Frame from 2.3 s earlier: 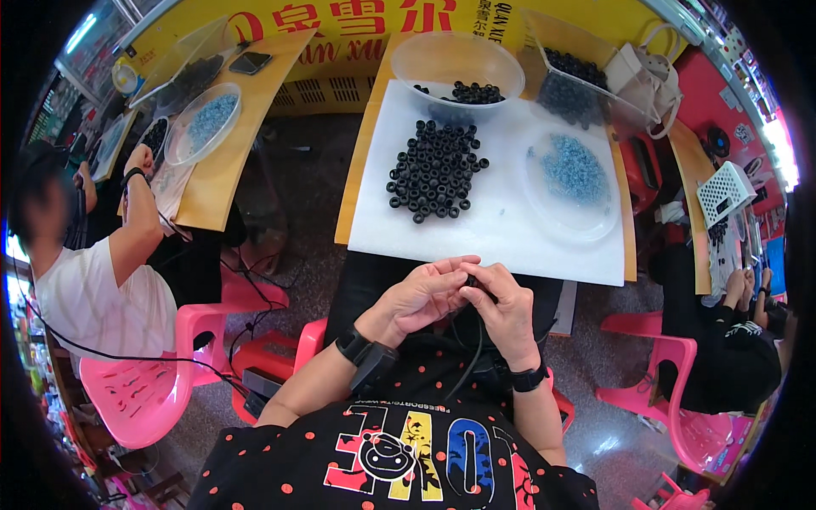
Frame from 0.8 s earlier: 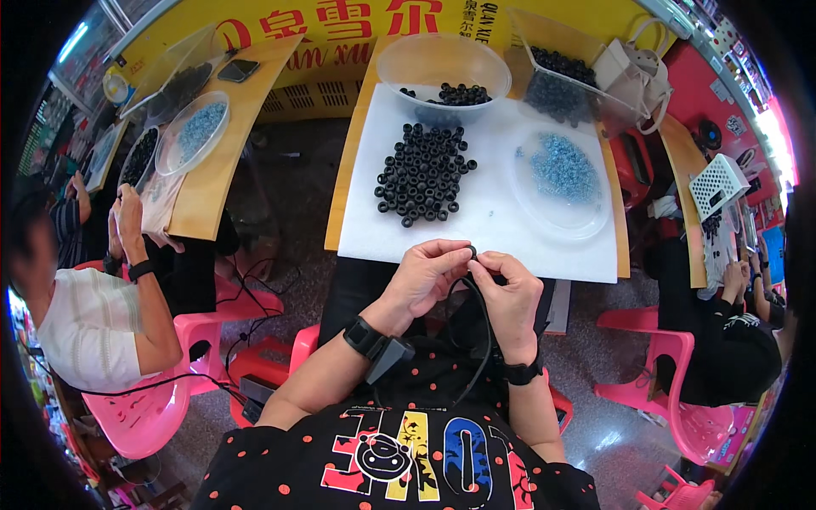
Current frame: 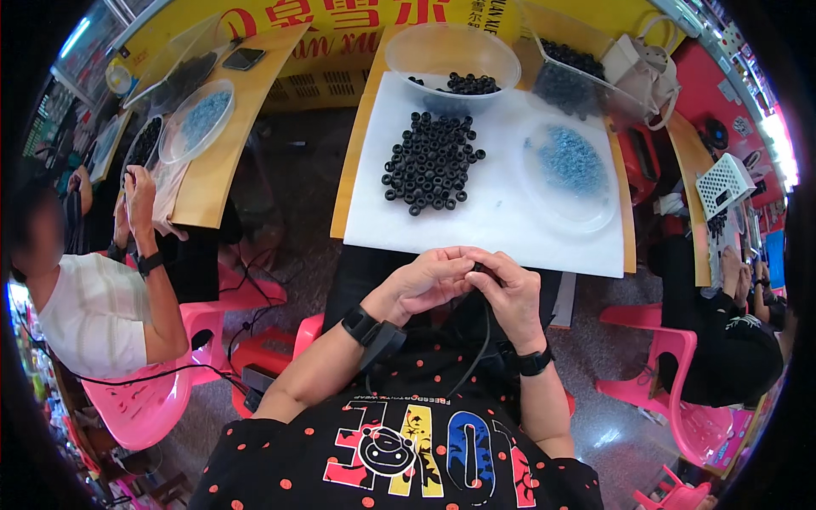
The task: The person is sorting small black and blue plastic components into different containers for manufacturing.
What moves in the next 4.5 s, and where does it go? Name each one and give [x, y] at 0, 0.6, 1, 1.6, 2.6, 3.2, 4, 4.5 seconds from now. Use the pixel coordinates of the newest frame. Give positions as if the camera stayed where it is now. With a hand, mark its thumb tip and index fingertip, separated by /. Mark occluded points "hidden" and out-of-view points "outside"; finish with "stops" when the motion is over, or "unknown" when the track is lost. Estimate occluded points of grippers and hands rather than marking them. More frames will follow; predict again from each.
black plastic ring: [479, 268] [492, 217] hidden hidden [486, 234] [480, 244] [482, 239] [485, 246]
left hand: [469, 259]/[481, 253] [483, 213]/[487, 209] [482, 232]/[487, 223] [480, 232]/[485, 229] [473, 229]/[479, 225] [469, 238]/[473, 237] [470, 236]/[477, 229] [471, 238]/[475, 237]
right hand: [470, 276]/[472, 251] [502, 238]/[509, 211] [494, 232]/[494, 219] [496, 233]/[497, 226] [490, 250]/[498, 236] [486, 255]/[492, 242] stops

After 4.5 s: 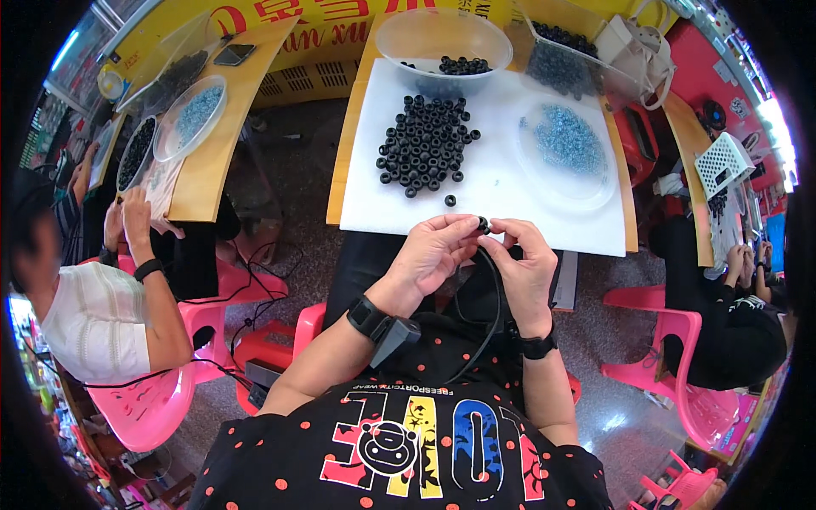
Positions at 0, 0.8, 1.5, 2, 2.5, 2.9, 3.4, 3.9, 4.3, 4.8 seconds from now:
black plastic ring: [483, 226] [495, 212] hidden hidden [561, 111] hidden hidden hidden hidden hidden
tiny blue plastic insert: hidden hidden hidden hidden hidden hidden hidden hidden [482, 186] [459, 200]
left hand: [469, 218]/[474, 218] [488, 215]/[491, 207] [488, 215]/[493, 209] [487, 214]/[493, 210] [464, 188]/[477, 188] [413, 163]/[416, 207] [415, 185]/[422, 196] [434, 203]/[441, 196] [439, 208]/[450, 198] [439, 205]/[448, 194]
right hand: [486, 242]/[496, 223] [510, 223]/[511, 209] [503, 215]/[504, 207] [502, 214]/[505, 208] [575, 114]/[571, 111] [529, 126]/[524, 120] [457, 209]/[460, 197] [493, 193]/[492, 184] [489, 189]/[484, 182] [467, 205]/[466, 198]

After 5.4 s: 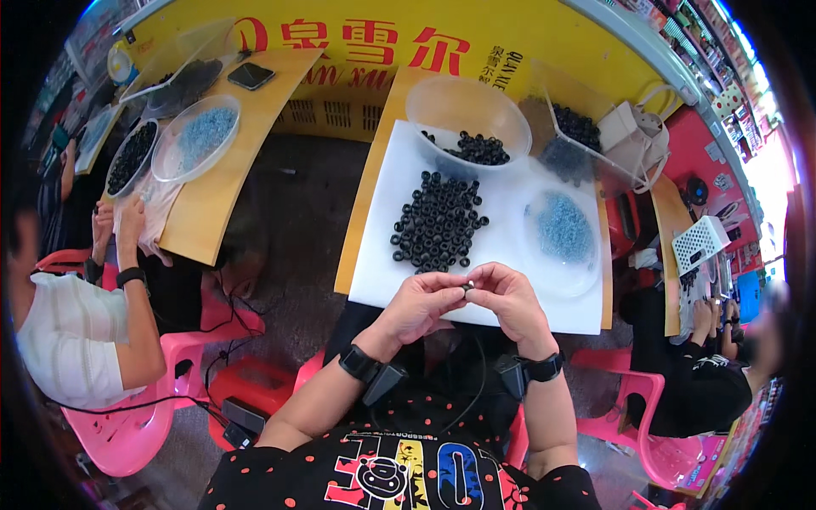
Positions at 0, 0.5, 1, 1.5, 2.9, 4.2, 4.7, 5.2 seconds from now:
black plastic ring: [467, 292] [449, 270] [435, 268] [439, 274] [497, 308] [487, 333] [490, 327] [486, 316]
small black plastic cap: hidden hidden hidden [486, 143] [495, 305] [485, 329] [490, 323] [485, 315]
left hand: [456, 290]/[464, 279] [441, 271]/[447, 266] [429, 272]/[435, 270] [433, 278]/[439, 274] [479, 302]/[485, 291] [475, 321]/[484, 299] [479, 316]/[490, 302] [470, 307]/[477, 301]
right hand: [468, 292]/[466, 278] [509, 133]/[507, 131] [497, 149]/[492, 145] [489, 147]/[487, 143] [505, 310]/[502, 298] [480, 340]/[481, 316] [482, 334]/[488, 311] [482, 325]/[495, 322]

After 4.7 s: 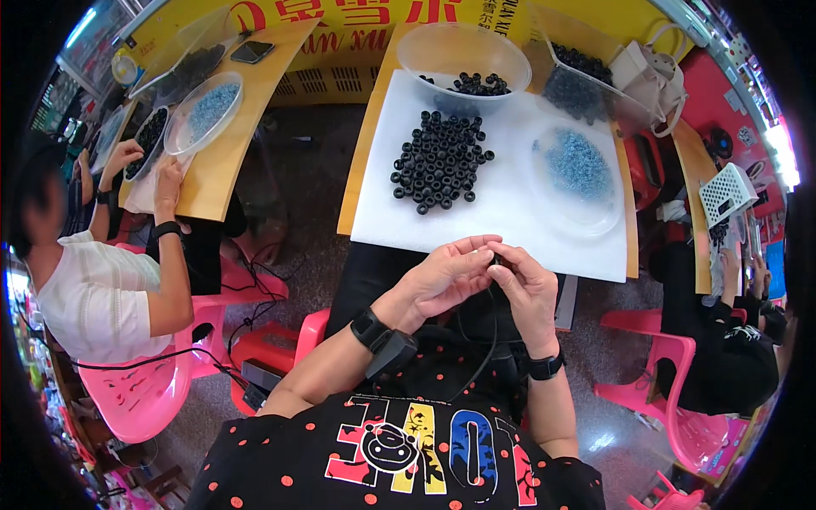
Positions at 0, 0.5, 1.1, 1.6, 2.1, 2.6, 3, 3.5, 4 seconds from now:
black plastic ring: [495, 259] [490, 248] [488, 253] [496, 269] [500, 272] [560, 194] hidden hidden hidden
black plastic ring: [469, 196] [469, 196] [469, 196] [469, 196] [469, 196] [469, 196] [469, 196] [480, 213] [494, 228]
small black plastic cap: [497, 259] [492, 250] [489, 256] [498, 269] [529, 233] [560, 194] hidden hidden hidden
left hand: [484, 250]/[499, 239] [476, 242]/[483, 236] [477, 245]/[486, 242] [488, 262]/[493, 246] [492, 267]/[502, 262] [473, 229]/[484, 243] [464, 240]/[475, 245] [467, 223]/[466, 214] [487, 224]/[493, 222]
right hand: [489, 270]/[494, 244] [489, 261]/[503, 257] [487, 269]/[499, 262] [490, 285]/[490, 257] [491, 282]/[492, 261] [562, 197]/[555, 178] [501, 173]/[503, 164] [484, 223]/[484, 205] [569, 200]/[572, 194]

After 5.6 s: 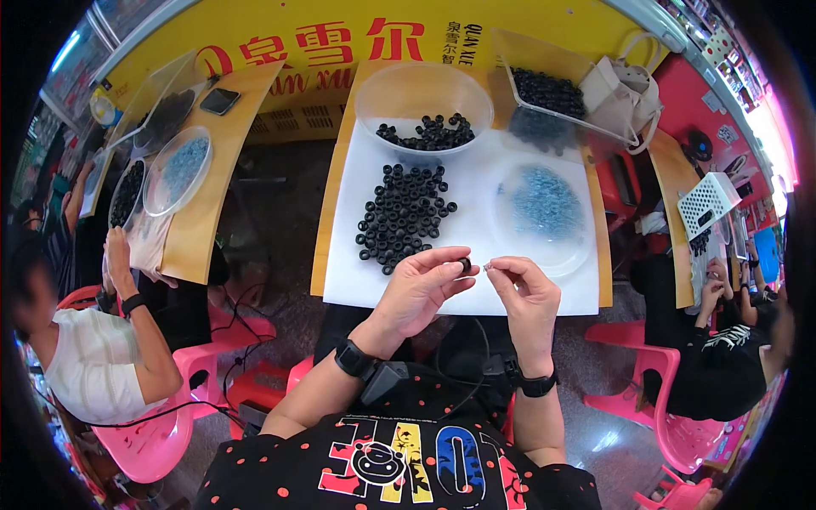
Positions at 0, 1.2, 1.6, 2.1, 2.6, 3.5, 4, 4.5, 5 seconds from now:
black plastic ring: [464, 265] [442, 259] [413, 259] [372, 257] [370, 257] [427, 287] [439, 297] [441, 301] [446, 320]
small black plastic cap: hidden hidden hidden hidden hidden [446, 296] [444, 296] [442, 301] [449, 318]
left hand: [457, 267]/[463, 252] [432, 260]/[441, 253] [400, 255]/[409, 251] [364, 259]/[372, 252] [363, 261]/[370, 251] [411, 287]/[420, 274] [427, 299]/[432, 281] [428, 298]/[438, 282] [434, 314]/[450, 286]
right hand: [491, 275]/[493, 264] [497, 229]/[500, 203] [450, 95]/[447, 93] [437, 133]/[432, 131] [439, 127]/[437, 123] [456, 299]/[450, 283] [454, 302]/[449, 291] [445, 313]/[449, 293] [440, 330]/[438, 305]

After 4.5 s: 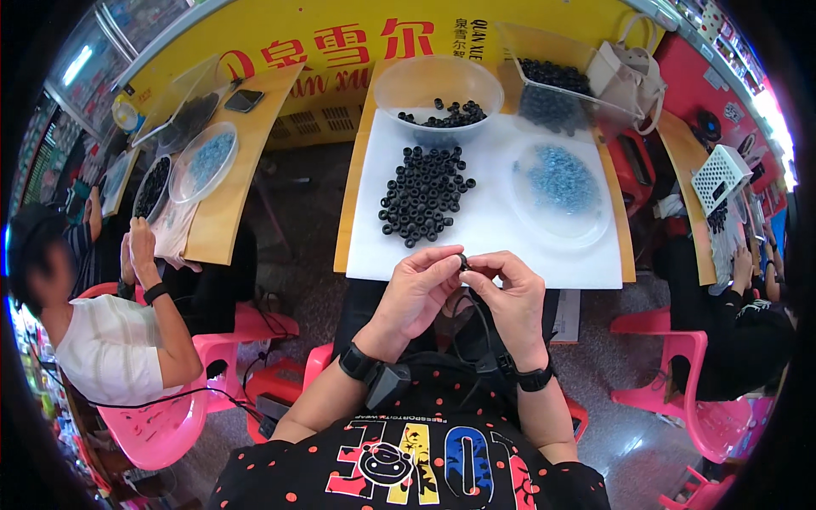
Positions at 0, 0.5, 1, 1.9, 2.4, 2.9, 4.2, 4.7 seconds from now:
black plastic ring: [463, 263] [469, 283] [475, 265] [486, 241] [481, 248] [477, 252] [473, 261] hidden
small black plastic cap: [464, 264] [472, 283] [478, 265] [488, 241] [483, 248] [478, 252] [474, 261] hidden
left hand: [450, 261]/[459, 247] [457, 276]/[472, 254] [460, 260]/[473, 256] [483, 247]/[485, 236] [472, 247]/[476, 241] [469, 248]/[472, 246] [466, 254]/[472, 254] [486, 246]/[488, 238]
right hand: [468, 275]/[471, 255] [463, 294]/[460, 267] [471, 278]/[470, 252] [502, 247]/[500, 236] [489, 258]/[491, 251] [482, 262]/[487, 255] [476, 270]/[476, 254] [498, 246]/[496, 234]

